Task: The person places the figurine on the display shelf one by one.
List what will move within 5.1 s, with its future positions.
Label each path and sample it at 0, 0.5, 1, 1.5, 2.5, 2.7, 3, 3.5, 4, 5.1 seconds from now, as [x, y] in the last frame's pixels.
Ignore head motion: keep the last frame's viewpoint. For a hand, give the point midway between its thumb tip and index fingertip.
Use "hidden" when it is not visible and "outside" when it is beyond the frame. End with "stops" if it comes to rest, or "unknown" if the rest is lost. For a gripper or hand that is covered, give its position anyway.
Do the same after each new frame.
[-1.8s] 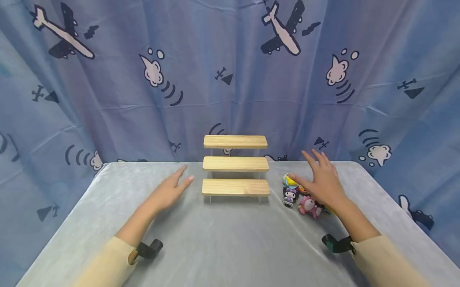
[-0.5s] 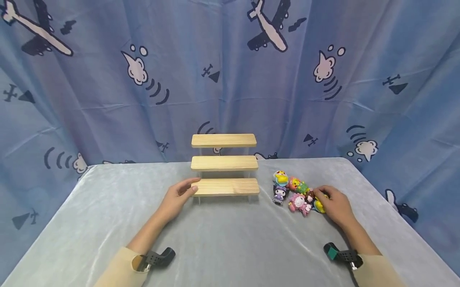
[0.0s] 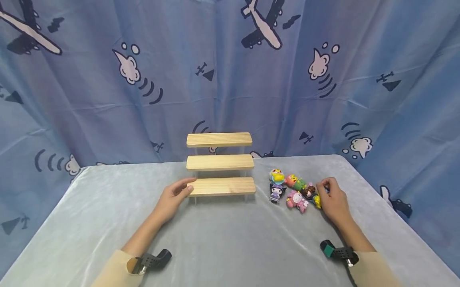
yellow Pikachu figurine with dark blue hood: [318, 199] [320, 193] [318, 193] [320, 191] [326, 187] [326, 186] [327, 183] [320, 177] [310, 167] [252, 159]
right hand: [327, 183] [316, 184] [315, 186] [320, 184] [327, 177] [327, 175] [327, 173] [326, 169] [314, 159] [256, 155]

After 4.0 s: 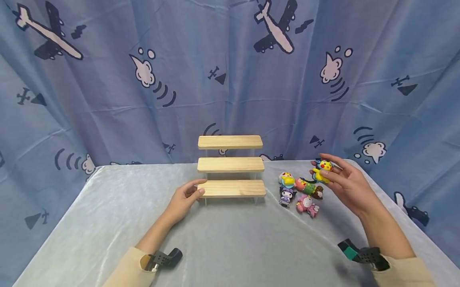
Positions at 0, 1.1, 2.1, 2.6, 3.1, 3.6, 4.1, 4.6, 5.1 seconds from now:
yellow Pikachu figurine with dark blue hood: [323, 171] [264, 162] [249, 174] [244, 180] [241, 180] [236, 183] [235, 184] [236, 182] [228, 183]
right hand: [326, 163] [267, 158] [252, 173] [246, 178] [242, 179] [237, 184] [238, 183] [241, 179] [234, 182]

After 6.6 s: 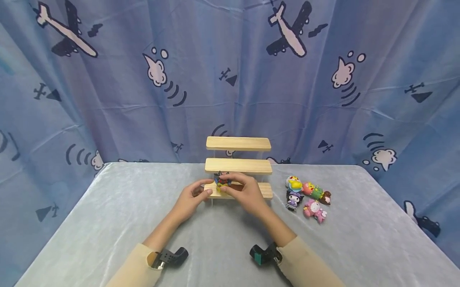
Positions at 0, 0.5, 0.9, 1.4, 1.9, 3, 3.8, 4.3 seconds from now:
right hand: [228, 183] [228, 184] [230, 181] [256, 169] [282, 161] [299, 173] [295, 178] [295, 180]

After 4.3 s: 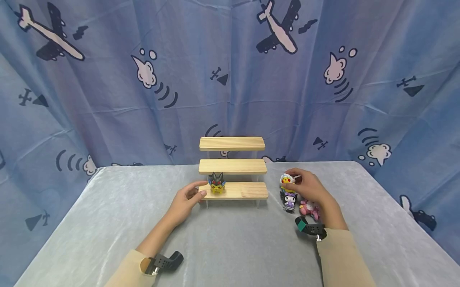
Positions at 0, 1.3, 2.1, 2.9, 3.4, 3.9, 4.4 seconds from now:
yellow Pikachu figurine with white hood: [287, 183] [287, 172] [270, 176] [255, 181] [250, 182] stops
right hand: [291, 179] [290, 168] [274, 174] [260, 181] [255, 183] stops

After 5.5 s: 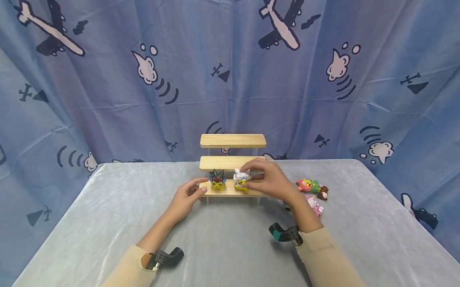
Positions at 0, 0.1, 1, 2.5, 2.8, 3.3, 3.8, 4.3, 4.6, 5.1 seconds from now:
purple and black Kuromi figurine: [289, 202] [289, 202] [289, 202] [289, 202] [290, 198] [288, 197] [284, 184] [281, 180] stops
right hand: [249, 179] [248, 179] [257, 171] [293, 185] [293, 194] [290, 199] [287, 186] [284, 181] stops

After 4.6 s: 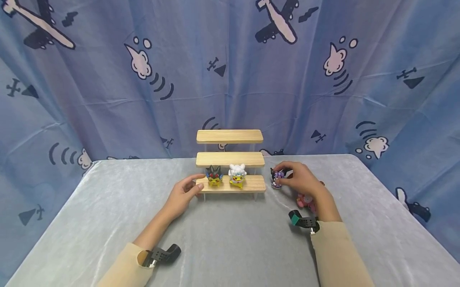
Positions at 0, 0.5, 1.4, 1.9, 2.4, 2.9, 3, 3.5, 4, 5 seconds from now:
purple and black Kuromi figurine: [277, 177] [278, 177] [278, 155] [263, 152] [256, 153] [248, 152] [246, 151] [233, 151] [227, 152] [216, 150]
right hand: [282, 176] [281, 178] [282, 154] [269, 150] [261, 151] [254, 151] [251, 151] [239, 151] [234, 153] [221, 150]

